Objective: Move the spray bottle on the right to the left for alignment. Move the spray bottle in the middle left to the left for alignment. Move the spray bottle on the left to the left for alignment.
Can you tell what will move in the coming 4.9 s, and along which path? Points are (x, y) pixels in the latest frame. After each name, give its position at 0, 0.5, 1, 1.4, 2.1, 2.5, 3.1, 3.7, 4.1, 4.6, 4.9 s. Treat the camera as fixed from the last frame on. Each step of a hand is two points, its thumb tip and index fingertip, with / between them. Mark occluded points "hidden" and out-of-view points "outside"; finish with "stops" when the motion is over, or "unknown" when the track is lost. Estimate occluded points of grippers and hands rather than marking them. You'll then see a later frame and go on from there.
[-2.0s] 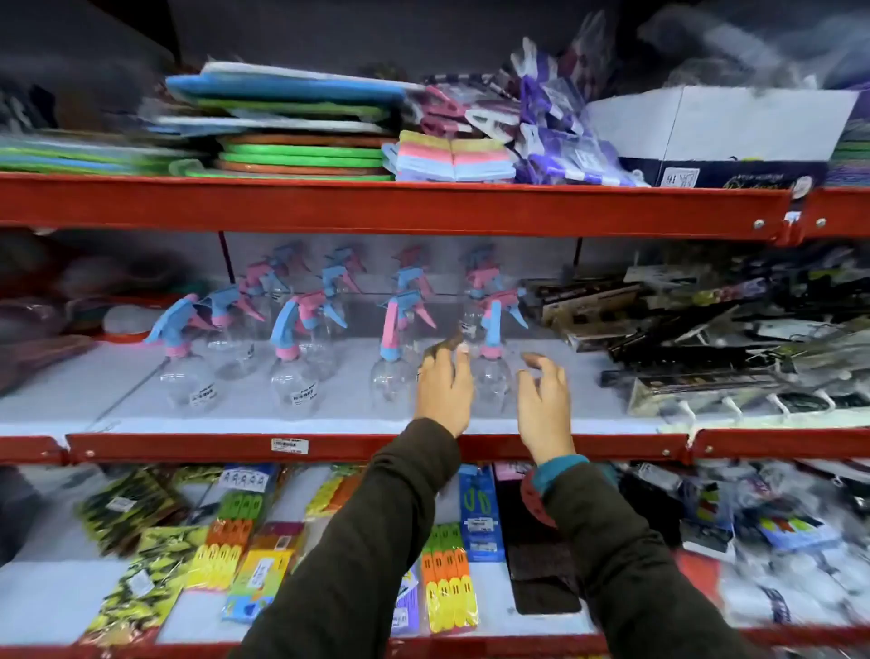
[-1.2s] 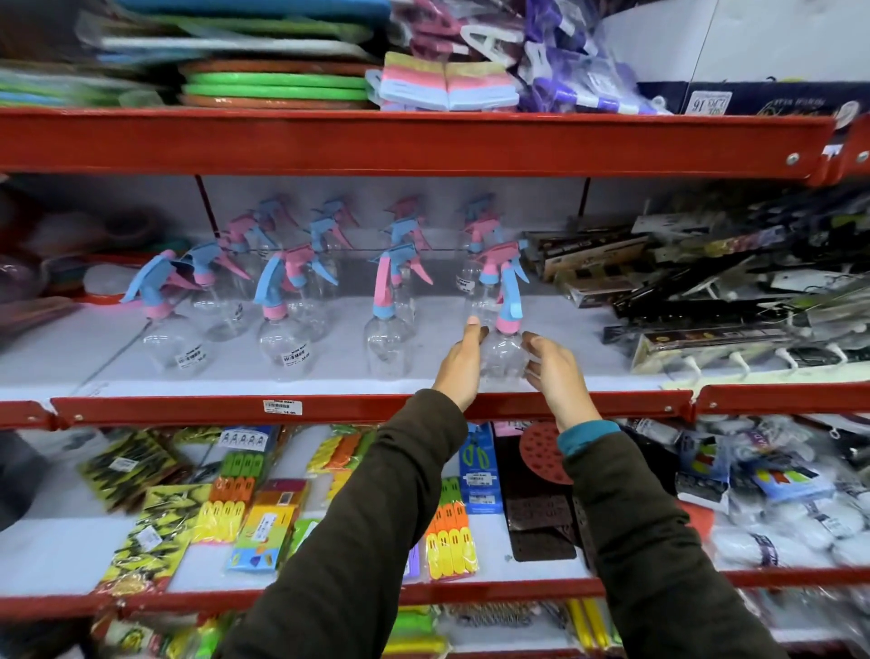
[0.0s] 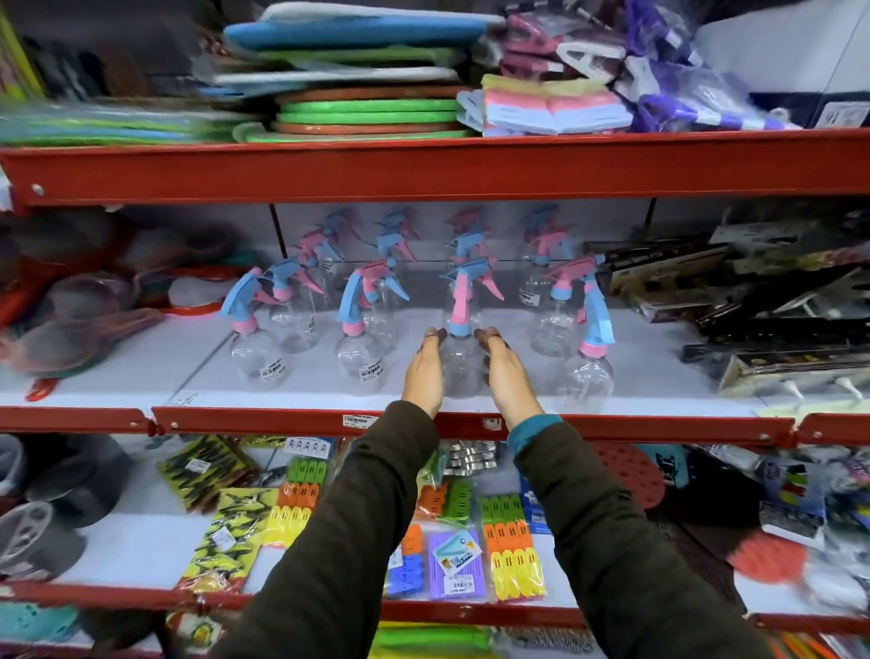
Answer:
clear spray bottle with pink head: (459, 341) (470, 357) stops
clear spray bottle with blue head: (356, 338) (356, 338) (356, 338) (356, 338) (352, 355) (341, 355) stops
clear spray bottle with blue head: (253, 337) (253, 337) (253, 337) (253, 337) (253, 337) (253, 337) (253, 335) (239, 352) (239, 352) (231, 356) (231, 356)
left hand: (432, 330)/(449, 331) (440, 348)/(455, 346) (382, 354)/(402, 339) (311, 331)/(322, 327) (329, 350)/(363, 355) (274, 355)/(299, 338) (219, 330)/(250, 326) (203, 348)/(235, 338) (205, 351)/(243, 356) stops
right hand: (488, 334)/(472, 331) (503, 350)/(482, 344) (478, 367)/(460, 349) (382, 324)/(386, 325) (367, 350)/(360, 342) (346, 358)/(329, 348) (256, 330)/(261, 331) (237, 352)/(254, 346) (235, 345)/(250, 342) (224, 364)/(247, 352) (222, 361)/(242, 351)

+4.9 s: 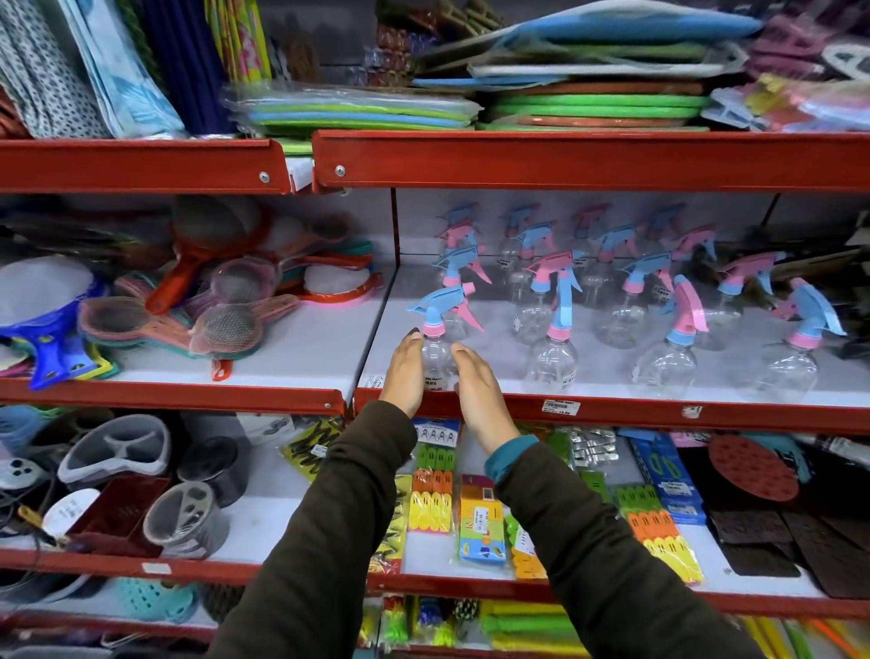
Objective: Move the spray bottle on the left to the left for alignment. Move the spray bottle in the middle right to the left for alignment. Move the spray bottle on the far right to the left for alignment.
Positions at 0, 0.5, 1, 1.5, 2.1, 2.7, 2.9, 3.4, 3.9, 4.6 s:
left hand: (420, 338)/(441, 338) (456, 364)/(455, 346) (552, 335)/(546, 336) (537, 339)/(525, 332) (540, 350)/(523, 338) (674, 369)/(644, 351) (686, 354)/(654, 347) (668, 348)/(644, 340) (677, 349)/(655, 342) (751, 388)/(726, 372)
right hand: (453, 346)/(448, 338) (559, 365)/(541, 348) (590, 340)/(561, 344) (599, 344)/(580, 335) (618, 357)/(594, 345) (741, 364)/(715, 344) (718, 350)/(685, 341) (733, 361)/(709, 344) (717, 365)/(692, 349) (848, 394)/(820, 368)

